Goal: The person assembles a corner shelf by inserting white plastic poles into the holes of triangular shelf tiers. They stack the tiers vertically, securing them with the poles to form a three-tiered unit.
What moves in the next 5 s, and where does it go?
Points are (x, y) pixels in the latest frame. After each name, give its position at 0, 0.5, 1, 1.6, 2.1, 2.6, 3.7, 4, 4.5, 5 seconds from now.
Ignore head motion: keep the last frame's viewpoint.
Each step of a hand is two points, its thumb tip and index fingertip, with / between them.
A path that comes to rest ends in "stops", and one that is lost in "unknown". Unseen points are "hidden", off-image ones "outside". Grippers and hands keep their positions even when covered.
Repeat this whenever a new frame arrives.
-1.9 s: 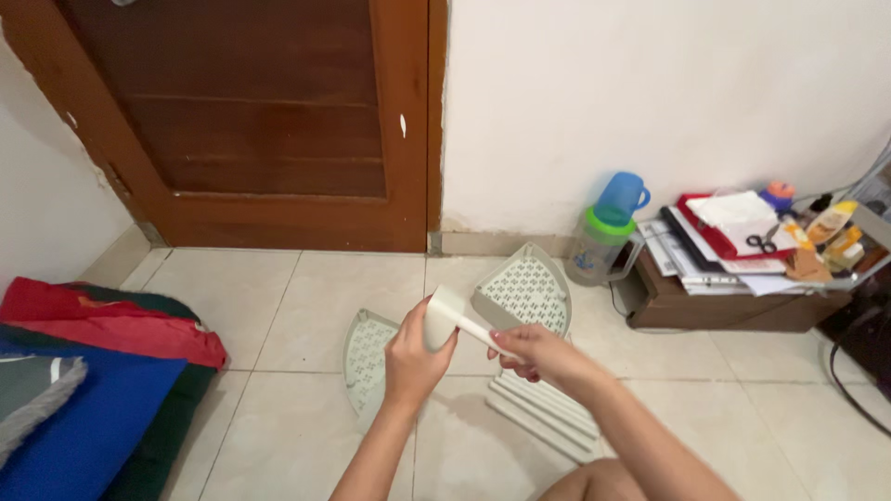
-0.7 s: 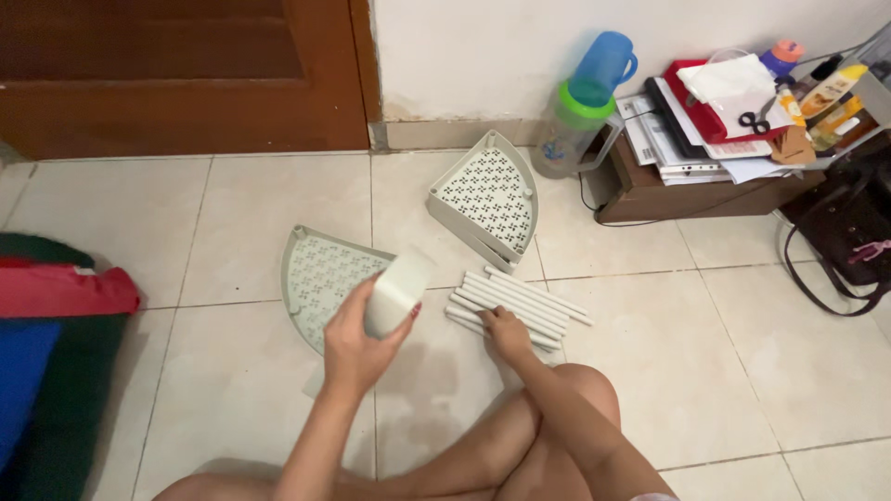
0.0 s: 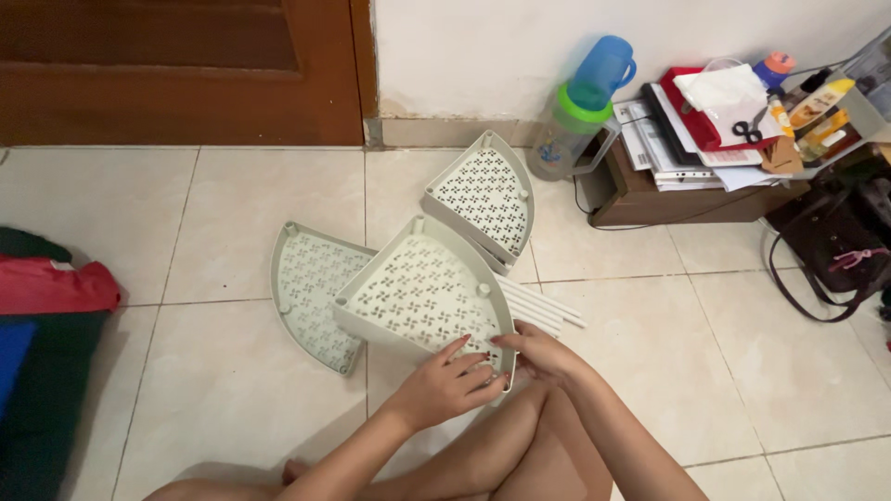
pale green perforated corner shelf tray: (425, 296) (498, 160) (484, 176) (467, 187) (485, 214) (485, 214) (463, 223) (429, 244) (422, 279) (420, 284)
pale green perforated corner shelf tray: (316, 291) (316, 291) (316, 291) (342, 225) (421, 150) (437, 170) (420, 180) (364, 222) (331, 321) (324, 321)
left hand: (485, 385)/(502, 379) (399, 357)/(386, 319) (395, 313)/(371, 290) (380, 277)/(383, 255) (393, 215)/(415, 202) (380, 174)/(382, 151) (385, 195)/(380, 193) (329, 255)/(321, 252) (351, 377)/(310, 378) (432, 409)/(433, 409)
right hand: (493, 337)/(489, 330) (549, 201)/(548, 200) (534, 205)/(541, 203) (516, 227)/(522, 215) (508, 169)/(500, 164) (451, 221)/(443, 227) (472, 264)/(477, 241) (443, 278)/(440, 244) (433, 308)/(418, 278) (507, 319)/(516, 270)

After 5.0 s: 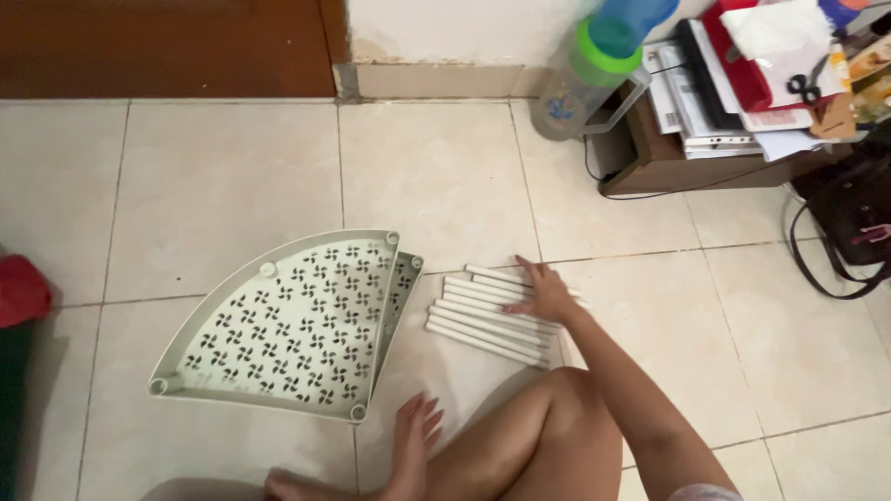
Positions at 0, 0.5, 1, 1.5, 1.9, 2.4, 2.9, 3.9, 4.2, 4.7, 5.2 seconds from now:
bunch of white plastic poles: (498, 313) (489, 316) (478, 319) (465, 315) (468, 331) (456, 317) (490, 278) (512, 256) (518, 261) (529, 276) (529, 276)
left hand: (419, 406)/(420, 399) (456, 326)/(461, 344) (484, 327)/(482, 325) (495, 334)/(473, 305) (484, 342)/(466, 306) (474, 331)/(436, 298) (511, 293)/(470, 264) (523, 271)/(491, 254) (532, 280)/(497, 262) (538, 276)/(495, 242) (266, 380)/(207, 406)
right hand: (504, 313)/(517, 254) (497, 353)/(501, 279) (483, 342)/(486, 304) (457, 332)/(477, 301) (450, 340)/(451, 326) (443, 337)/(439, 326) (465, 315)/(473, 289) (511, 271)/(539, 244) (510, 279)/(544, 256) (513, 267)/(546, 241) (379, 316)/(441, 269)

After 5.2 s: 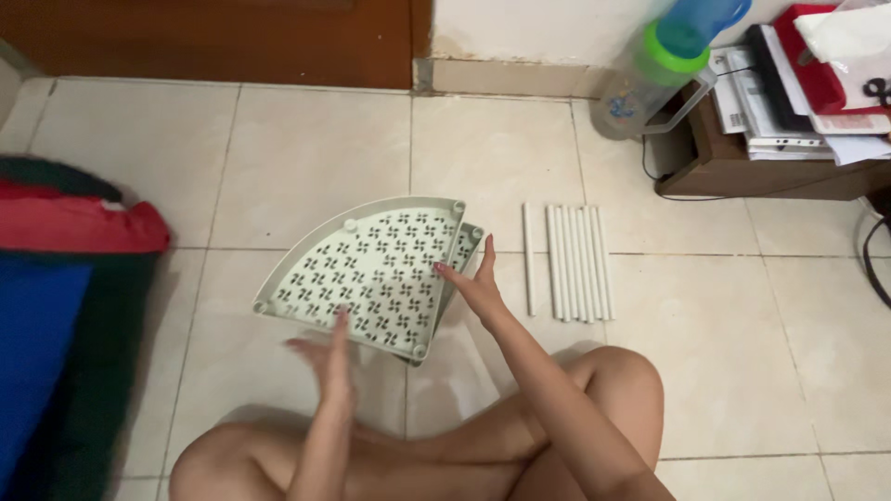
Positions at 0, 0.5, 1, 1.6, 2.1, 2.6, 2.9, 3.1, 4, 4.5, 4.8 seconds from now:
pale green perforated corner shelf tray: (464, 250) (489, 231) (547, 140) (493, 142) stops
pale green perforated corner shelf tray: (369, 277) (396, 244) (458, 145) (473, 132) (395, 193) (382, 310) (386, 303) (389, 308) (394, 303) (385, 281) (388, 273)
white plastic pole: (529, 259) (529, 259) (529, 259) (529, 259) (529, 259) (529, 259) (529, 259) (529, 247) (463, 331) (446, 317) (421, 321)
left hand: (338, 308)/(285, 329) (370, 277)/(386, 276) (439, 164)/(414, 173) (438, 145)/(400, 130) (352, 231)/(300, 207) (349, 340)/(308, 317) (354, 333)/(311, 314) (358, 338)/(311, 325) (403, 368)/(366, 331) (412, 356)/(384, 310) (416, 348)/(387, 302)
right hand: (437, 264)/(494, 233) (462, 249)/(481, 246) (521, 152)/(536, 165) (533, 147)/(545, 132) (466, 216)/(495, 181) (434, 315)/(453, 305) (446, 306)/(462, 300) (514, 270)/(539, 260) (438, 350)/(441, 342) (413, 342)/(418, 330) (403, 342)/(407, 332)

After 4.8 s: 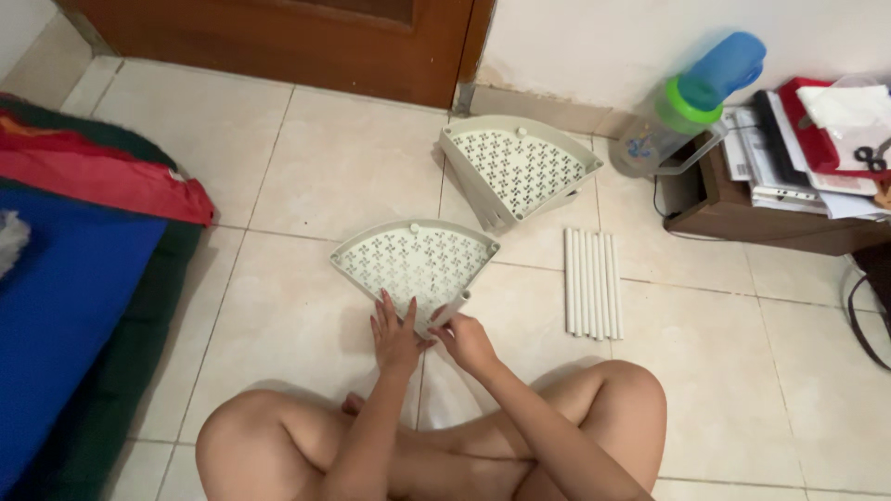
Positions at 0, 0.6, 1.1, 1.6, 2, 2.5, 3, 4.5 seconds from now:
pale green perforated corner shelf tray: (415, 270) (417, 267) (422, 263) (431, 272) (439, 274) (436, 270) (436, 267) (416, 270)
white plastic pole: (447, 313) (438, 319) (438, 319) (403, 324) (366, 273) (365, 275) (365, 275) (366, 202)
white plastic pole: hidden hidden (573, 271) (561, 293) (540, 298) (506, 331) (513, 328) (408, 336)
white plastic pole: hidden hidden hidden hidden hidden hidden (589, 271) (552, 288)
left hand: (435, 343)/(412, 296) (437, 341)/(411, 292) (477, 312)/(481, 283) (456, 319)/(463, 301) (452, 346)/(464, 326) (464, 353)/(468, 325) (466, 351)/(469, 324) (443, 327)/(446, 303)
right hand: (432, 329)/(435, 320) (461, 339)/(472, 307) (571, 300)/(581, 295) (550, 316)/(559, 309) (506, 327)/(510, 313) (489, 348)/(488, 337) (487, 346)/(492, 338) (544, 312)/(540, 303)

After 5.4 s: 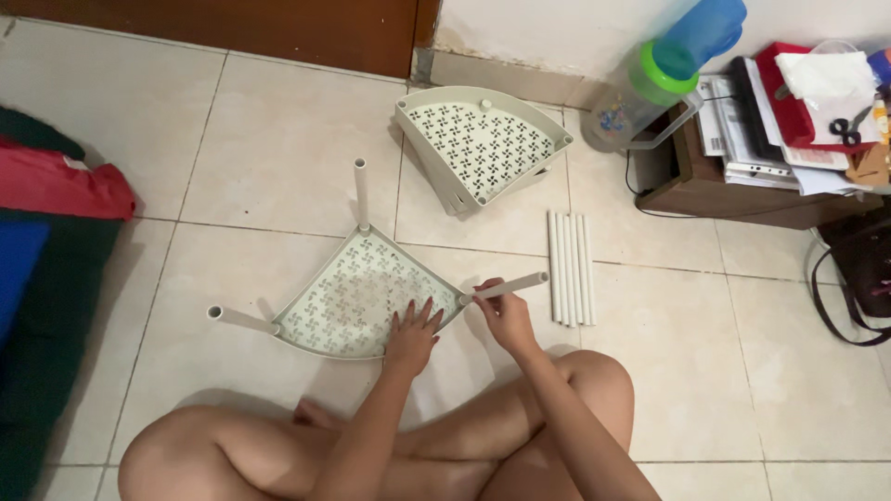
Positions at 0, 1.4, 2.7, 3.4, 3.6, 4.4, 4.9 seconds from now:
pale green perforated corner shelf tray: (482, 142) (482, 142) (482, 142) (479, 147) (481, 153) (445, 140) (312, 206)
pale green perforated corner shelf tray: (366, 299) (365, 266) (364, 264) (360, 265) (361, 269) (343, 281) (321, 297)
white plastic pole: (362, 193) (362, 193) (362, 193) (362, 193) (362, 193) (433, 261) (423, 283)
white plastic pole: (244, 320) (244, 320) (244, 320) (244, 320) (244, 320) (273, 330) (231, 321)
white plastic pole: (505, 288) (482, 253) (480, 253) (477, 262) (477, 262) (334, 177) hidden
left hand: (437, 338)/(440, 309) (432, 308)/(437, 283) (432, 307)/(437, 282) (430, 307)/(434, 280) (429, 312)/(434, 284) (278, 329)/(268, 297) (347, 328)/(286, 298)
right hand: (477, 295)/(483, 287) (461, 266)/(471, 261) (462, 267)/(472, 264) (498, 191)/(492, 210) (519, 194)/(513, 211) (547, 180)/(548, 197) (443, 215)/(454, 229)

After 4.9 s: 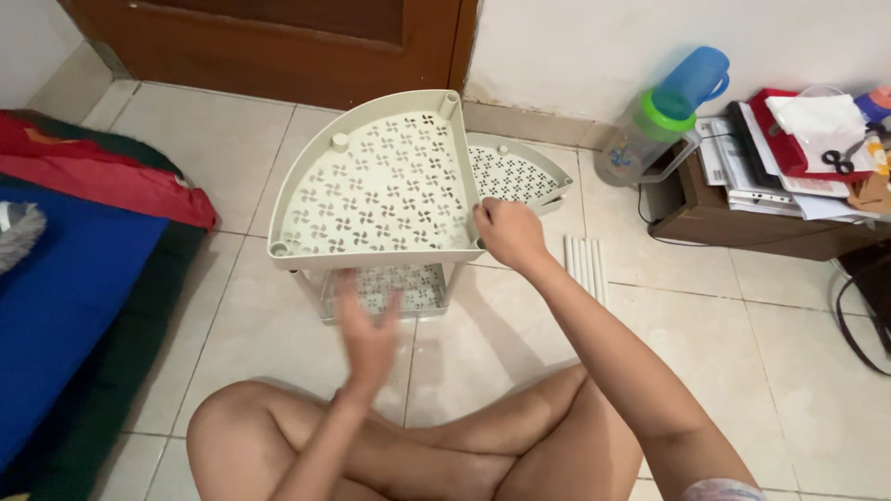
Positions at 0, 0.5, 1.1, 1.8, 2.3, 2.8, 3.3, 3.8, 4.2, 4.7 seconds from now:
pale green perforated corner shelf tray: (379, 188) (380, 195) (386, 191) (370, 195) (368, 190) (370, 202) (388, 205) (400, 192) (385, 191) (384, 206)
pale green perforated corner shelf tray: (387, 292) (387, 292) (387, 292) (387, 292) (387, 292) (338, 281) (367, 304) (372, 288) (418, 300) (395, 317)
white plastic pole: (459, 258) (452, 273) (438, 278) (440, 274) hidden hidden hidden hidden hidden hidden
white plastic pole: (306, 289) (306, 289) (306, 289) (298, 280) (288, 273) (283, 249) hidden hidden hidden hidden
left hand: (397, 296)/(351, 268) (472, 264)/(464, 258) (457, 278)/(434, 263) (304, 264)/(299, 254) (292, 256)/(286, 244) (448, 269)/(423, 213) (446, 274)/(449, 228) (481, 270)/(476, 232) (415, 305)/(410, 263) (446, 256)/(425, 214)
right hand: (475, 206)/(484, 221) (471, 211)/(478, 224) (471, 213)/(478, 227) (321, 257)/(327, 250) (358, 243)/(362, 230) (474, 218)/(454, 209) (479, 277)/(481, 251) (472, 287)/(473, 272) (561, 297)/(574, 291) (556, 299)/(573, 288)

